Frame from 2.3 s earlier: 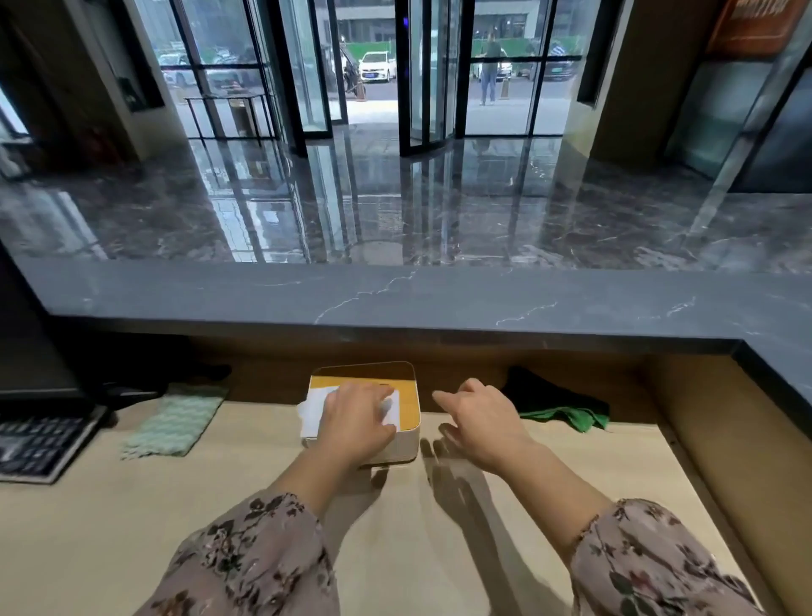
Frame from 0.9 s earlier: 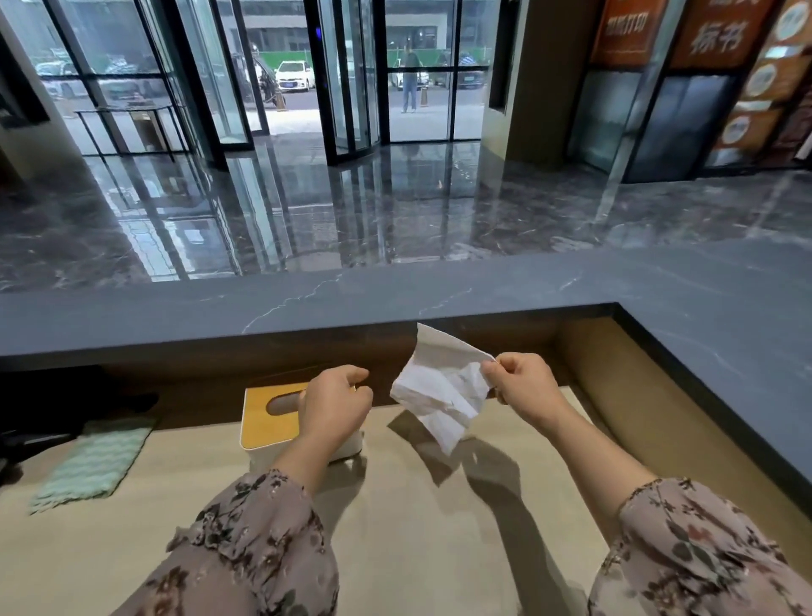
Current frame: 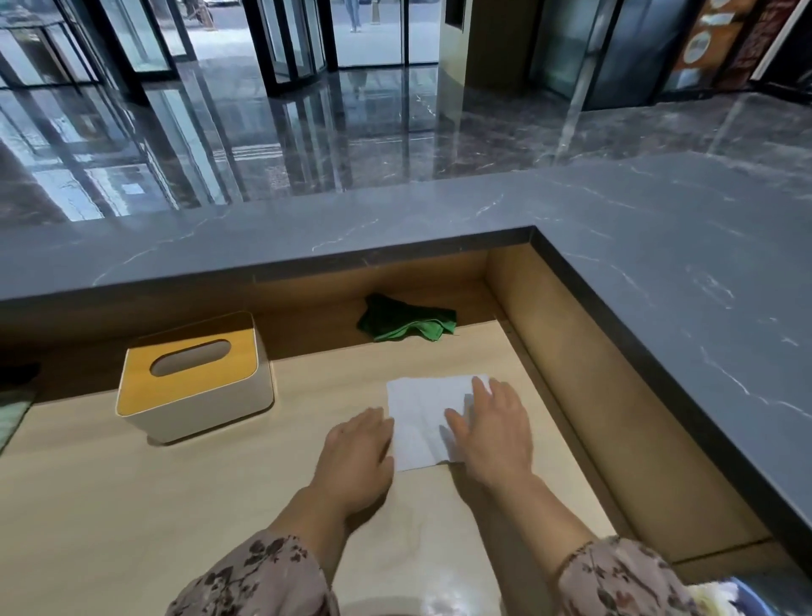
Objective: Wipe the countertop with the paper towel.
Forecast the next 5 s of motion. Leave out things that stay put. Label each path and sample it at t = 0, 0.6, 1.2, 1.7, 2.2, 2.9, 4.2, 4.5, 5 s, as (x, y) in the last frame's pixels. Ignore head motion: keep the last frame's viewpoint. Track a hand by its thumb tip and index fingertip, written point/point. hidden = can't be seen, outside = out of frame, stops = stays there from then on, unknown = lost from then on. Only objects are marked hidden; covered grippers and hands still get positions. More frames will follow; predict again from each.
white paper towel: (434, 419) (376, 398) (455, 376) (481, 418) (381, 470) (530, 458) (399, 594) (369, 603) (488, 539)
left hand: (388, 450)/(394, 437) (362, 478)/(318, 389) (362, 477)/(316, 388) (360, 481)/(313, 394) (317, 544)/(283, 449) (314, 544)/(283, 434) (314, 544)/(282, 454) (310, 541)/(281, 471) (307, 544)/(283, 470)
right hand: (453, 402)/(479, 373) (344, 399)/(354, 361) (426, 365)/(439, 338) (453, 413)/(457, 376) (344, 471)/(357, 427) (509, 444)/(530, 413) (353, 586)/(393, 526) (330, 603)/(357, 558) (458, 514)/(499, 481)

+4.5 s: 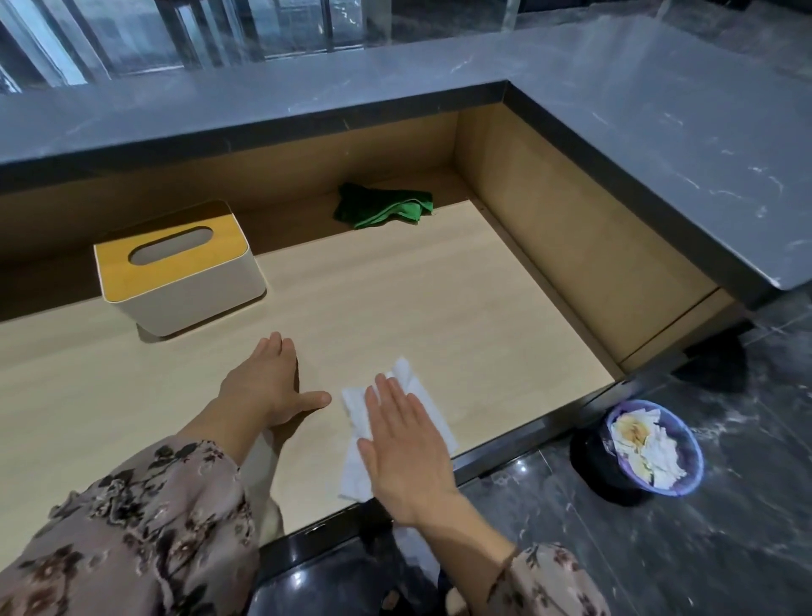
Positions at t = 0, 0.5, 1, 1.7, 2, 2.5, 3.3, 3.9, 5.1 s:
white paper towel: (396, 425) (488, 364) (395, 298) (457, 229) (459, 203) (353, 225) (353, 224) (449, 191) (331, 312)
dark green cloth: (383, 206) (383, 206) (383, 206) (396, 205) (358, 211) (289, 202) (300, 207) (332, 198) (369, 214)
left hand: (333, 392)/(290, 346) (330, 397)/(291, 347) (325, 319)/(311, 306) (393, 215)/(389, 182) (342, 209)/(336, 191) (278, 218)/(275, 233) (289, 219)/(286, 238) (320, 209)/(319, 222) (211, 298)/(176, 259)
right hand: (365, 427)/(377, 400) (461, 347)/(491, 322) (374, 298)/(370, 271) (433, 220)/(434, 212) (436, 197)/(443, 220) (323, 229)/(326, 232) (329, 235)/(325, 240) (453, 210)/(446, 193) (337, 355)/(307, 335)

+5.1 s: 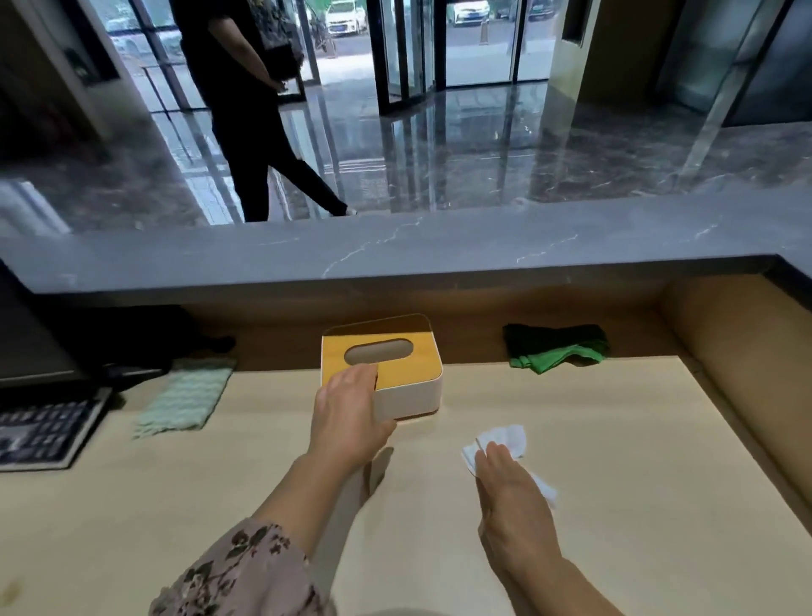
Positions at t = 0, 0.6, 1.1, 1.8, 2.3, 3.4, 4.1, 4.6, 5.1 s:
white paper towel: (505, 457) (476, 435) (481, 365) (433, 346) (343, 388) (346, 451) (489, 430) (397, 459) (461, 452)
white tissue box with yellow lid: (382, 367) (382, 368) (306, 343) (281, 344) (277, 345) (337, 345) (391, 346) stops
left hand: (402, 415)/(383, 370) (371, 385)/(373, 350) (310, 357)/(294, 322) (282, 355)/(267, 332) (280, 354)/(261, 328) (338, 366)/(325, 328) (386, 369)/(380, 328) (361, 366)/(355, 323) (273, 497)/(290, 443)
right hand: (502, 511)/(474, 476) (500, 509)/(468, 443) (470, 396)/(473, 374) (430, 364)/(418, 330) (335, 413)/(313, 379) (352, 496)/(328, 468) (480, 478)/(466, 426) (406, 525)/(382, 466) (450, 495)/(446, 439)

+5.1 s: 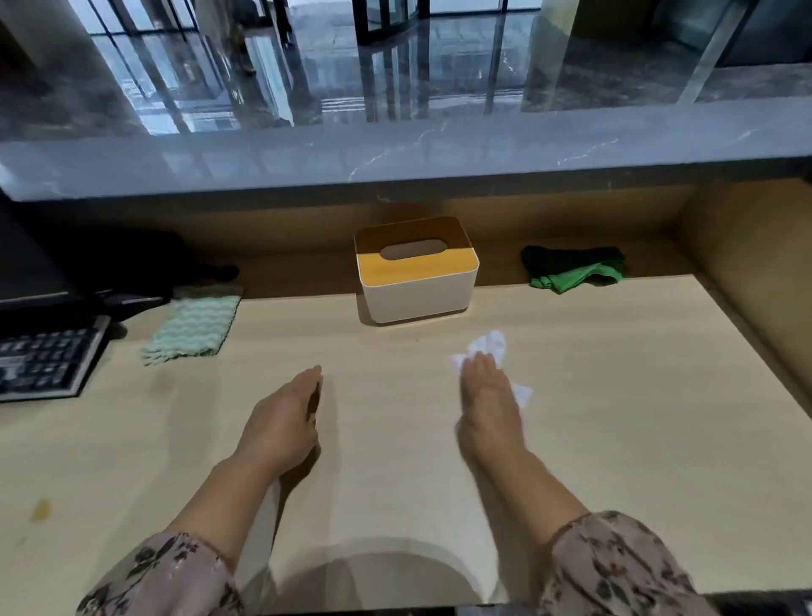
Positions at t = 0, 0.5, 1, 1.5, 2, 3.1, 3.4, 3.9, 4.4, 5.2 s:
white paper towel: (490, 366) (410, 446) (481, 461) (430, 530) (502, 515) (565, 468) (585, 437) (756, 410) (489, 350) (589, 333)
left hand: (306, 411)/(317, 362) (316, 467)/(331, 422) (324, 494)/(341, 431) (329, 490)/(350, 426) (349, 504)/(377, 441) (488, 505)/(482, 450) (494, 461)/(500, 420) (495, 406)/(509, 375) (442, 385)/(465, 352) (447, 330)/(459, 317)
right hand: (479, 405)/(473, 354) (432, 500)/(396, 437) (484, 531)/(465, 450) (454, 602)/(417, 518) (500, 587)/(482, 494) (560, 525)/(539, 450) (598, 494)/(567, 424) (732, 437)/(723, 416) (476, 386)/(468, 356) (611, 343)/(592, 315)

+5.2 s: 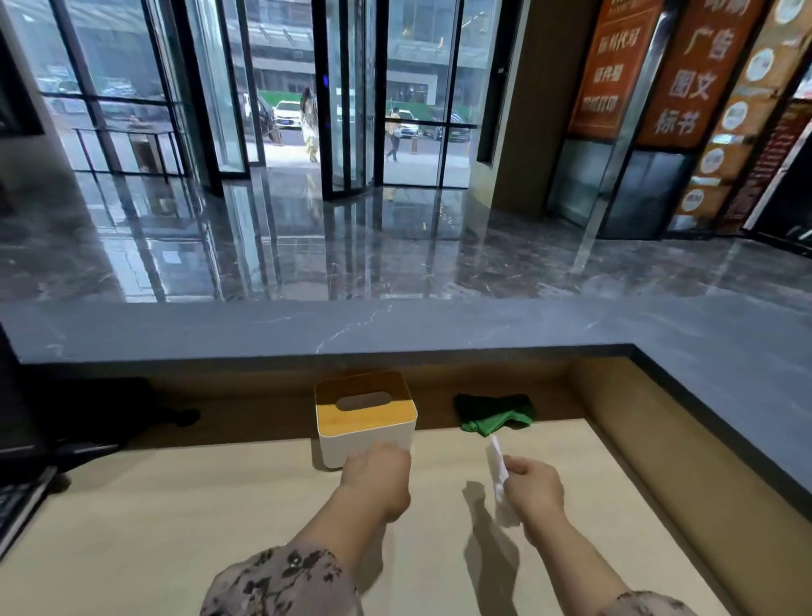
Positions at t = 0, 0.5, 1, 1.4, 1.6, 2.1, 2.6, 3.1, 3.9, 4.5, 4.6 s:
white paper towel: (501, 478) (438, 312) (391, 325) (387, 319) (431, 314) (385, 314) (396, 315) (468, 313) (497, 314) (378, 329) (394, 331)
left hand: (389, 480)/(399, 465) (366, 371)/(374, 349) (351, 354)/(362, 339) (354, 354)/(362, 338) (354, 349)/(361, 333) (357, 347)/(363, 329) (356, 348)/(362, 329) (355, 349)/(359, 336) (353, 349)/(361, 337) stops
right hand: (517, 486)/(503, 461) (462, 338)/(446, 335) (405, 311)/(393, 324) (385, 323)/(390, 325) (424, 329)/(429, 312) (383, 316)/(381, 324) (405, 318)/(408, 321) (457, 315)/(460, 313) (490, 317)/(494, 317) (378, 342)/(369, 338) (400, 347)/(387, 337)

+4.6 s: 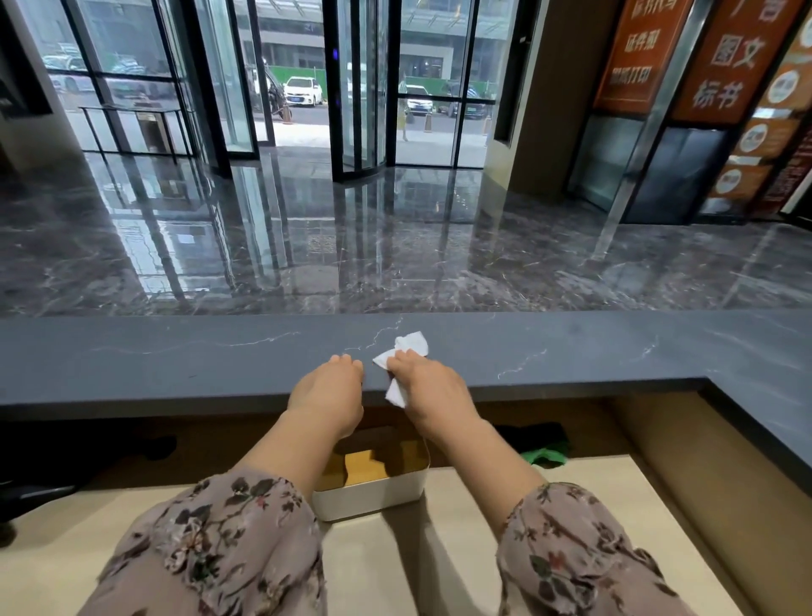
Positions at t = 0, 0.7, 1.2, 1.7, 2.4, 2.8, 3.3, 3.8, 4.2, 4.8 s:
white paper towel: (402, 361) (431, 373) (439, 375) (407, 376) (622, 367) (580, 346) (612, 330) (496, 332) (600, 317) (508, 321)
left hand: (346, 391)/(358, 366) (328, 395)/(356, 360) (327, 403)/(356, 365) (345, 411)/(363, 365) (479, 398)/(490, 345) (502, 373)/(492, 353) (496, 370)/(489, 346) (496, 370)/(488, 347) (493, 371)/(484, 350) (495, 370)/(485, 355)
right hand: (411, 382)/(393, 368) (418, 403)/(413, 385) (469, 426)/(434, 382) (416, 445)/(399, 392) (639, 395)/(601, 361) (587, 361)/(567, 348) (625, 342)/(599, 327) (508, 351)/(488, 341) (608, 326)/(588, 312) (520, 328)/(496, 315)

